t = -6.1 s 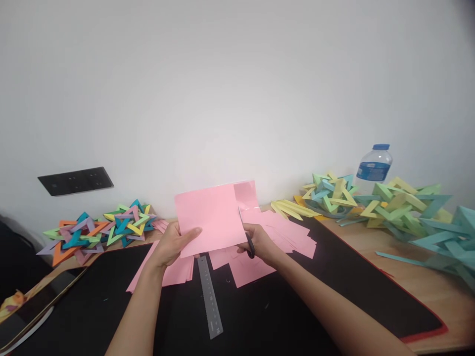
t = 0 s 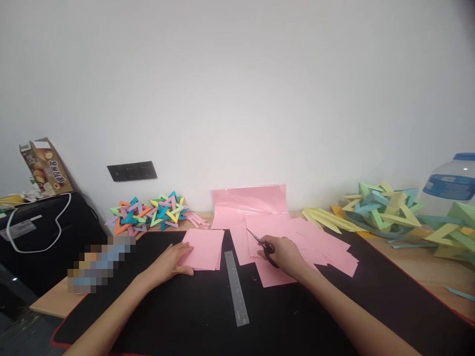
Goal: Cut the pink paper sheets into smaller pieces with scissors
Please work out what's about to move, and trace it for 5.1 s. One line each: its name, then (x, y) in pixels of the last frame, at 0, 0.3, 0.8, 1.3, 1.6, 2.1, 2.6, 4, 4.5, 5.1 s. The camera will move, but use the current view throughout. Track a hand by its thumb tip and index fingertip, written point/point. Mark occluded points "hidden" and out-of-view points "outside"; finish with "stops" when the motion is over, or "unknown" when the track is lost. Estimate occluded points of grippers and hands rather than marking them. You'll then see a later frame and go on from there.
black-handled scissors: (263, 246) (265, 246) (266, 245) (265, 246) (265, 246) (264, 246) (264, 246) (257, 244) (277, 232) (275, 232)
long creased pink paper sheet: hidden hidden hidden hidden hidden hidden hidden (224, 256) (249, 237) (249, 236)
left hand: (194, 272)/(194, 248) (192, 263)/(192, 257) (182, 262)/(180, 253) (128, 265)/(111, 273) (127, 265)/(113, 272) (138, 256)/(143, 254) (143, 244)/(146, 241) (211, 279)/(223, 267) (153, 256)/(161, 249) (142, 244)/(140, 248)
right hand: (262, 252)/(260, 247) (261, 251)/(260, 248) (262, 251)/(261, 248) (261, 251)/(260, 250) (261, 253)/(260, 250) (260, 252)/(260, 251) (258, 251)/(260, 250) (243, 246)/(249, 248) (261, 228)/(269, 233) (261, 229)/(268, 234)

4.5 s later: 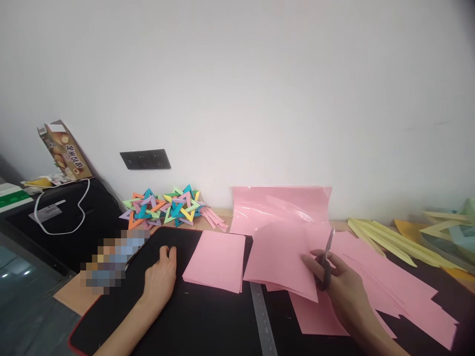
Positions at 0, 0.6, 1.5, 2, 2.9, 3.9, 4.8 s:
black-handled scissors: (326, 261) (322, 260) (322, 260) (325, 261) (364, 255) (394, 256) (353, 252)
long creased pink paper sheet: (282, 259) (281, 256) (282, 258) (282, 258) (301, 242) (324, 250) (251, 212)
left hand: (165, 262)/(174, 252) (154, 245)/(152, 248) (159, 244)/(149, 249) (156, 250)/(144, 257) (276, 245)/(262, 230) (302, 258)/(296, 232) (252, 229)/(247, 215)
right hand: (303, 254)/(310, 256) (302, 253)/(308, 256) (302, 256)/(307, 257) (305, 256)/(308, 255) (336, 251)/(340, 247) (363, 247)/(362, 247) (331, 248)/(337, 247)

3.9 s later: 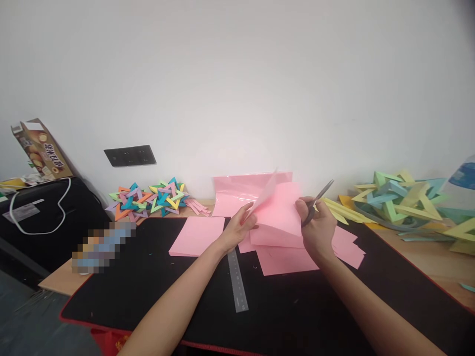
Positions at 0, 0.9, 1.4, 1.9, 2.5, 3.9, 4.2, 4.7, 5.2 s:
black-handled scissors: (313, 205) (296, 212) (299, 213) (302, 207) (283, 220) (295, 233) (298, 232) (288, 228) (296, 222)
long creased pink paper sheet: (273, 210) (222, 188) (261, 236) (260, 230) (245, 236) (236, 241) (239, 227) (246, 229) (253, 233)
left hand: (256, 215)/(257, 202) (223, 201)/(219, 192) (244, 218)/(252, 210) unknown
right hand: (295, 202)/(298, 204) (281, 211)/(288, 211) (284, 213)/(285, 213) (284, 212)/(289, 203) (272, 231)/(269, 218) (289, 239)/(279, 233) (294, 238)/(281, 233) (281, 230)/(277, 234) (278, 222)/(279, 221)

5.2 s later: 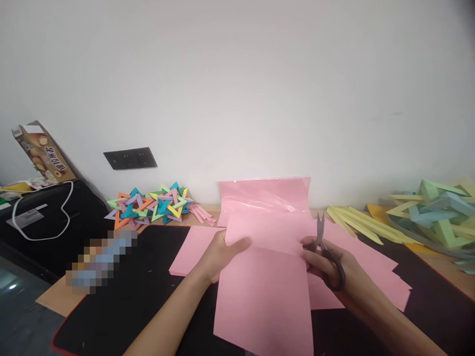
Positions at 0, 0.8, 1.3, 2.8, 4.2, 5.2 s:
black-handled scissors: (324, 251) (319, 256) (316, 259) (331, 278) (328, 300) (327, 301)
long creased pink paper sheet: (267, 262) (263, 252) (265, 258) (249, 262) (249, 276) (250, 274)
left hand: (252, 239)/(255, 238) (251, 242)/(255, 242) (250, 242)/(257, 242) (243, 243)/(247, 236) (246, 254)/(246, 249) (246, 252)/(245, 241)

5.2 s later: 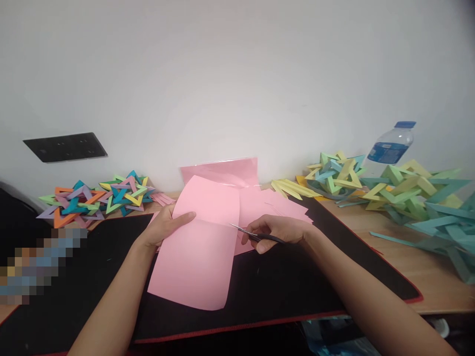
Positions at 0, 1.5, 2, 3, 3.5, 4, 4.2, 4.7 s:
black-handled scissors: (255, 235) (253, 221) (252, 229) (251, 232) stops
long creased pink paper sheet: (202, 232) (193, 220) (199, 224) (198, 229) stops
left hand: (197, 214)/(199, 210) (191, 200)/(192, 203) (196, 209)/(196, 213) stops
right hand: (258, 255)/(244, 246) (256, 241)/(242, 231) (254, 247)/(243, 240) (255, 253)/(243, 242) stops

